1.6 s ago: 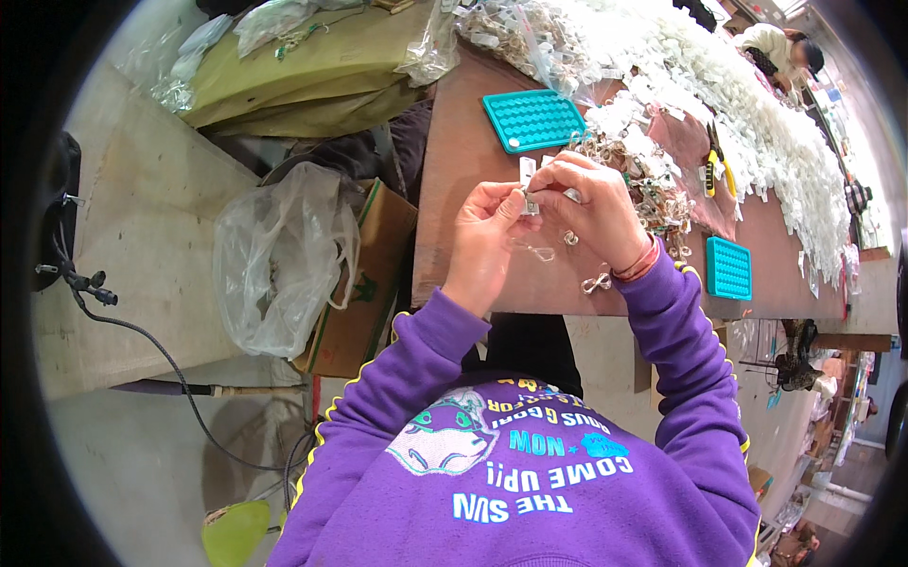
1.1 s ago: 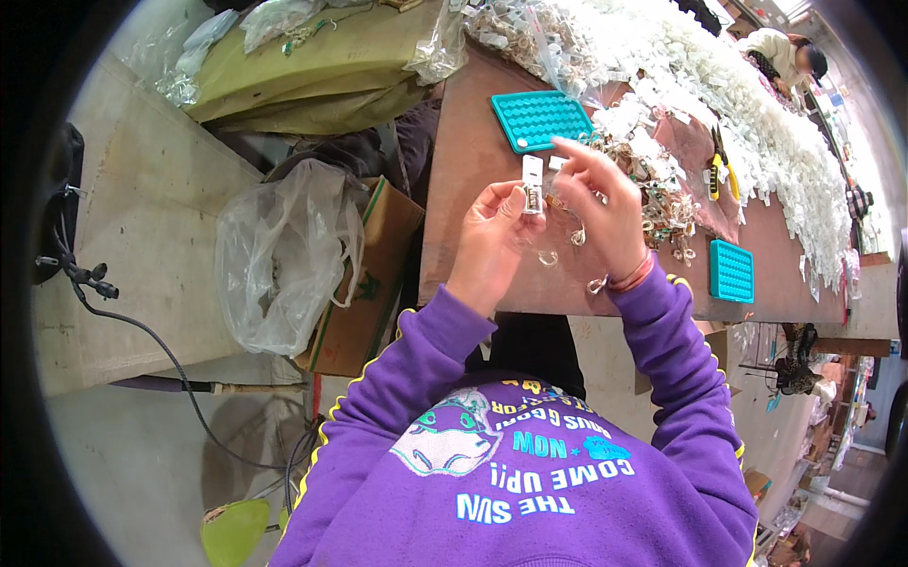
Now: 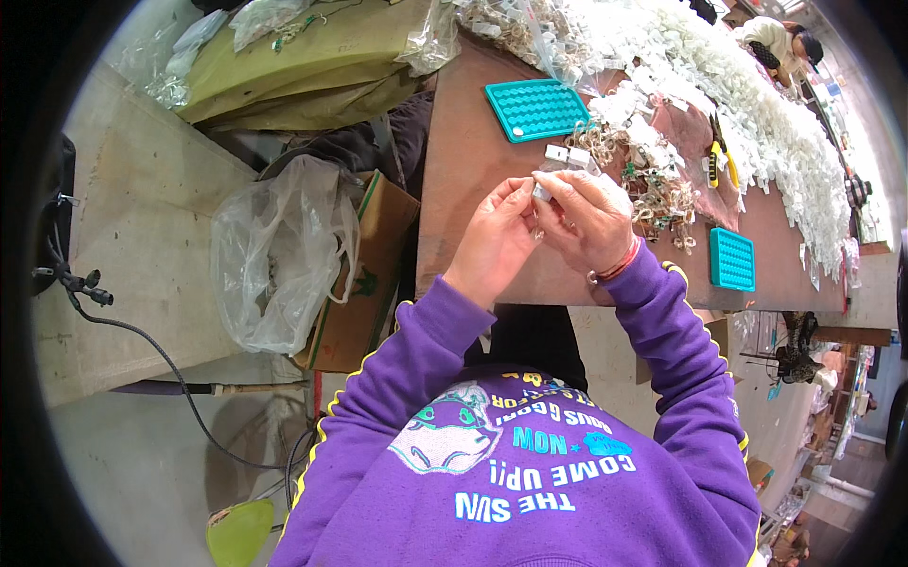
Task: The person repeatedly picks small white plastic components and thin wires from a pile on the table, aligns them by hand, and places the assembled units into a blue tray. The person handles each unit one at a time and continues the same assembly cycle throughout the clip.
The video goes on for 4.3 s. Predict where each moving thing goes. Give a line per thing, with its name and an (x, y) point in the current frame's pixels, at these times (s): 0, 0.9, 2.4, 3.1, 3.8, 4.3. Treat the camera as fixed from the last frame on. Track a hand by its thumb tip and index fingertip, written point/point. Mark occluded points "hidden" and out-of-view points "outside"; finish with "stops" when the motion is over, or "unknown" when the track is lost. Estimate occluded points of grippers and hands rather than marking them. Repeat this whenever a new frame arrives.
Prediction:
white hinged plastic battery case: (542, 191) (547, 189) (527, 186) (528, 189) (489, 179) (508, 185)
coiled LED wire bundle: (538, 232) (540, 217) (532, 217) (520, 217) hidden hidden
left hand: (515, 186)/(531, 180) (527, 191)/(539, 180) (509, 184)/(511, 171) (504, 186)/(521, 177) (475, 177)/(497, 171) (513, 200)/(526, 193)
right hand: (541, 204)/(542, 175) (549, 202)/(544, 175) (574, 247)/(576, 236) (563, 209)/(556, 201) (555, 213)/(554, 219) (541, 201)/(552, 201)

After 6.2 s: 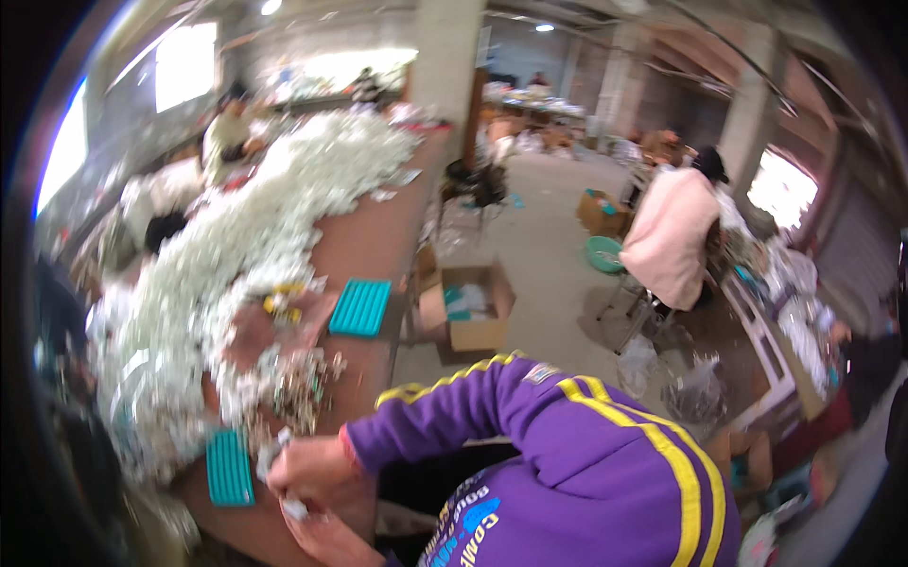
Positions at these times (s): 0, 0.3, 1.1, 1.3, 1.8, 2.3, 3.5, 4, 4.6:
white hinged plastic battery case: (294, 507) (300, 503) (307, 493) (308, 493) (309, 492) (302, 494) (256, 504) hidden hidden
left hand: (304, 497)/(288, 489) (300, 516)/(292, 496) (299, 500)/(294, 483) (301, 500)/(294, 483) (301, 497)/(295, 481) (295, 502)/(288, 489) (269, 504)/(263, 503) (228, 397)/(226, 398) (224, 389)/(212, 376)
right hand: (297, 500)/(289, 497) (297, 482)/(290, 480) (307, 486)/(302, 480) (306, 482)/(300, 479) (310, 482)/(301, 479) (300, 486)/(293, 482) (332, 514)/(323, 515) stops

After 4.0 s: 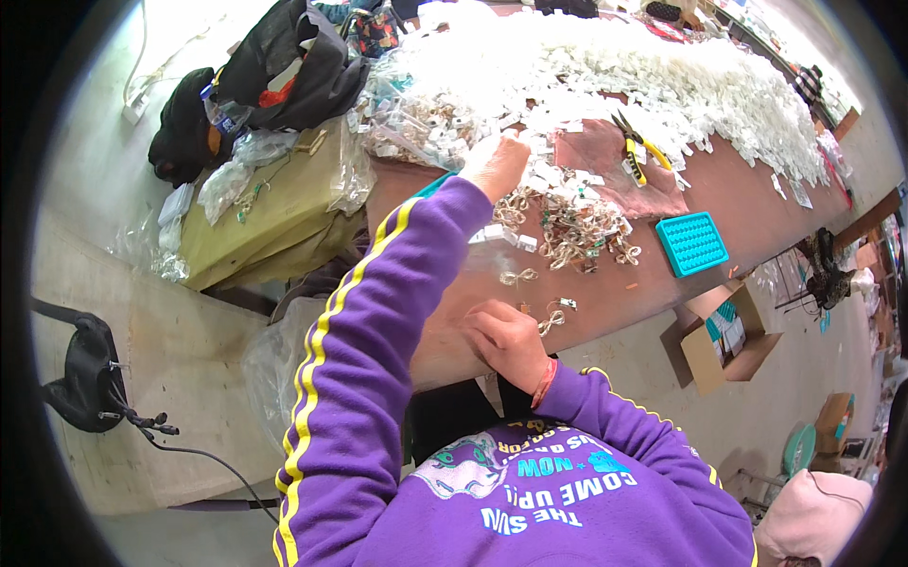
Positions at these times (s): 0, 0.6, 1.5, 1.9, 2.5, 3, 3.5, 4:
coiled LED wire bundle: (518, 276) (518, 276) (518, 276) (518, 276) (522, 297) (531, 306) (529, 311) (488, 279)
left hand: (517, 162)/(514, 160) (521, 153)/(522, 135) (447, 279)/(464, 259) (445, 287)/(463, 264) (447, 289)/(457, 270) stops
right hand: (471, 329)/(468, 323) (469, 325)/(472, 320) (481, 341)/(476, 332) (542, 289)/(525, 281) (534, 296)/(521, 293) (496, 295)/(495, 295) (493, 280)/(495, 286) (507, 293)/(497, 277)

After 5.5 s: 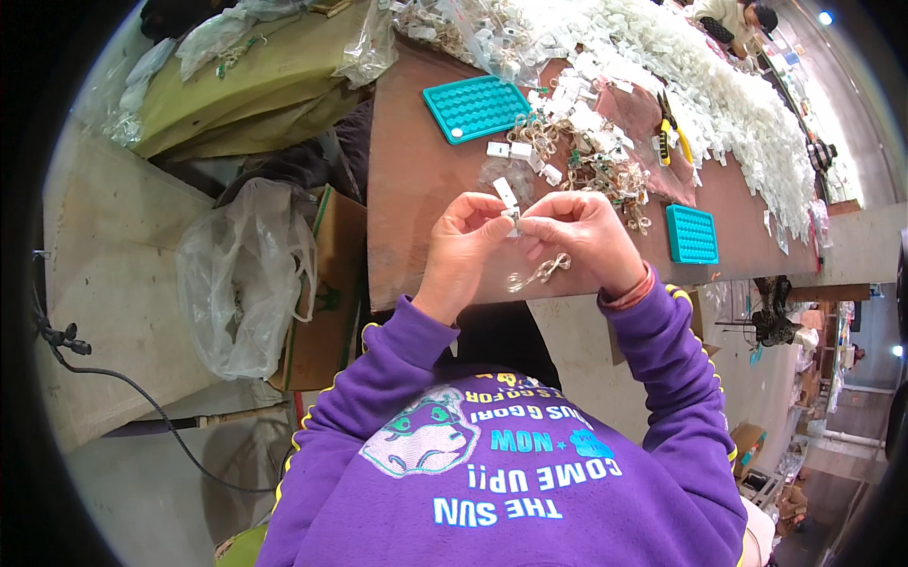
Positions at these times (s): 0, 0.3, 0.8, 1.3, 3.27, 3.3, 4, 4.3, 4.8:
white hinged plastic battery case: (508, 203) (506, 209) (494, 200) (497, 202) (476, 188) (476, 188) (472, 190) (471, 189) (460, 189)
coiled LED wire bundle: (522, 279) (512, 283) (528, 263) hidden (492, 244) (492, 244) (495, 243) (495, 242) (487, 241)
empty teal battery tray: (477, 108) (477, 108) (477, 108) (477, 108) (477, 108) (477, 108) (470, 108) (476, 92) (645, 128)
left hand: (503, 220)/(499, 207) (499, 223)/(493, 215) (503, 211)/(487, 207) (505, 213)/(492, 210) (465, 197)/(467, 191) (465, 197)/(468, 192) (459, 200)/(464, 194) (455, 199)/(461, 194) (442, 199)/(449, 192)
right hand: (527, 226)/(522, 224) (508, 216)/(514, 224) (521, 236)/(521, 232) (524, 230)/(529, 221) (491, 204)/(492, 195) (492, 205)/(493, 195) (497, 131)/(497, 130) (513, 114)/(513, 110) (674, 152)/(672, 150)

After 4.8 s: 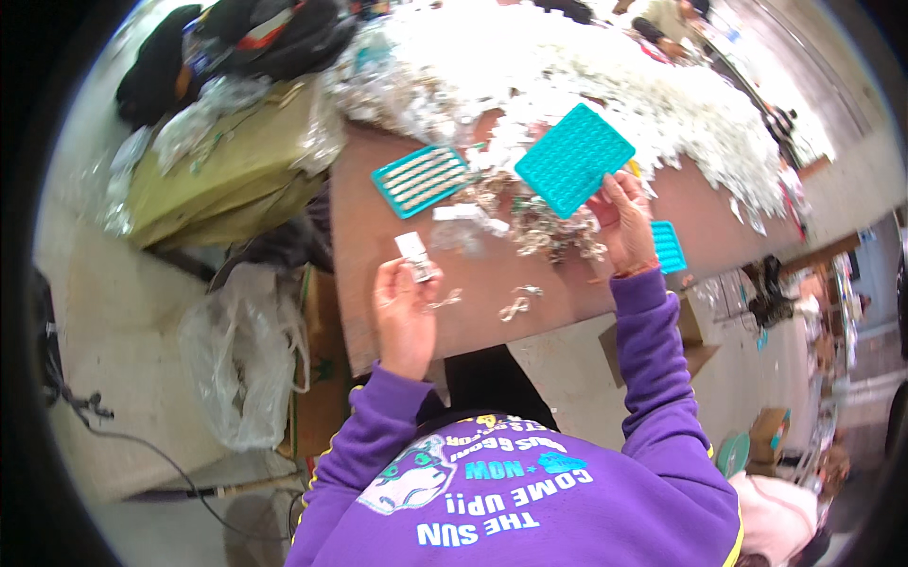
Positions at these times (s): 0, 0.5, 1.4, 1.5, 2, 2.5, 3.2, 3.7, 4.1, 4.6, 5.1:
empty teal battery tray: (575, 160) (661, 235) (639, 248) (652, 247) stops
right hand: (610, 175)/(608, 173) (678, 259)/(678, 253) (642, 243)/(632, 231) (583, 226)/(572, 213) (464, 225)/(459, 212) (498, 217)/(493, 209) (446, 216)/(443, 210) (458, 168)/(457, 165) (460, 164)/(463, 158) (457, 159)/(452, 155) (450, 165)/(446, 160)

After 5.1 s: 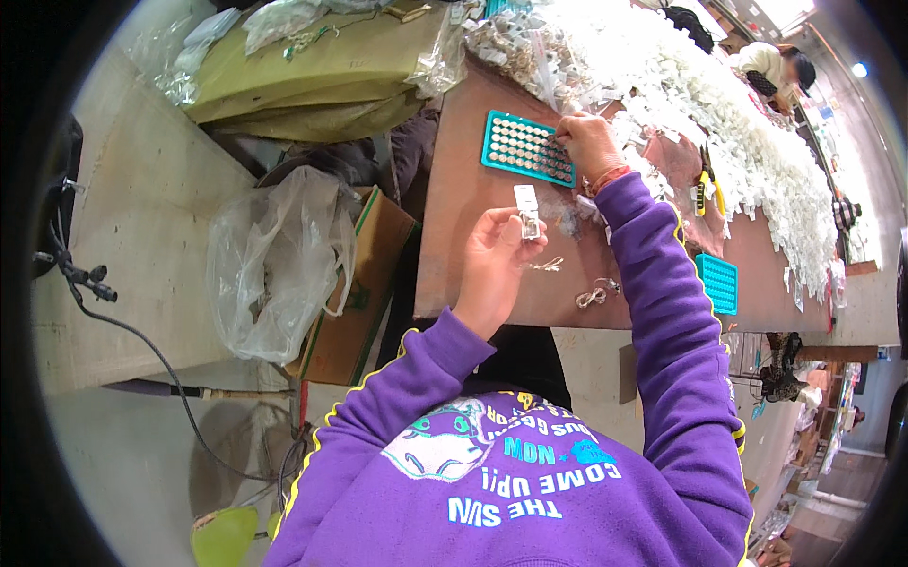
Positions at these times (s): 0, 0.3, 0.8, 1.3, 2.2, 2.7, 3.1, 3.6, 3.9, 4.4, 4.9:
white hinged plastic battery case: (528, 211) (531, 212) (533, 214) (537, 220) (543, 225) (539, 226) (546, 226) (540, 225) (536, 224) (535, 213) (539, 214)
coiled LED wire bundle: (548, 265) (544, 263) (537, 272) (538, 277) (539, 282) hidden hidden hidden hidden (543, 246) (526, 245)
left hand: (512, 220)/(521, 214) (518, 220)/(525, 213) (521, 219)/(523, 216) (522, 220)/(526, 220) (525, 220)/(536, 216) (519, 213)/(538, 207) (535, 227)/(543, 216) (530, 228)/(543, 221) (513, 217)/(527, 204) (514, 214)/(525, 200) (520, 214)/(530, 201)
right hand: (559, 137)/(557, 130) (563, 212)/(562, 201) (549, 227)/(545, 219) (549, 226)/(542, 213) (543, 216)/(551, 202) (546, 246)/(546, 218) (549, 242)/(549, 216) (547, 241)/(551, 226) (542, 238)/(542, 215) (580, 261)/(577, 250) (533, 288)/(519, 266)

